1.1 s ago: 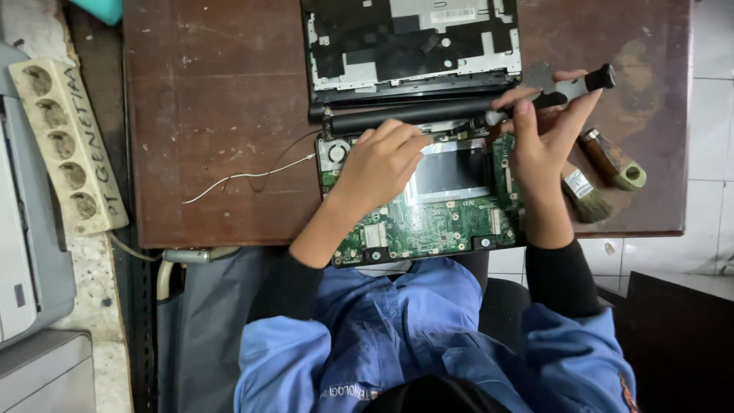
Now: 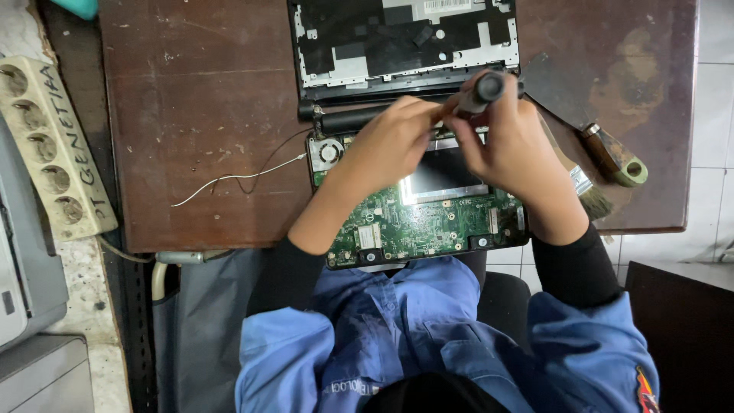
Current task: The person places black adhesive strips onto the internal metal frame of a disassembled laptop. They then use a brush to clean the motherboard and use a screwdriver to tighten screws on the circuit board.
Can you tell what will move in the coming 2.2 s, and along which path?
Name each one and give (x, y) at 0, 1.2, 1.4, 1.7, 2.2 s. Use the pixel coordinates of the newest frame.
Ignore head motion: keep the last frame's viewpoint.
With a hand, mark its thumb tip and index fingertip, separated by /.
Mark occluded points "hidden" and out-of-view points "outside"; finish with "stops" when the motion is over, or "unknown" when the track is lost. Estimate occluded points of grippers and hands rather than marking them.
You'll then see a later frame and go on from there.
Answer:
left hand: (430, 135)/(441, 125) (443, 142)/(456, 124) (437, 144)/(452, 131) (450, 140)/(443, 131) (437, 142)/(452, 123)
right hand: (451, 116)/(474, 83) (492, 97)/(503, 129) (479, 123)/(508, 137) (492, 65)/(464, 90) (470, 93)/(465, 128)

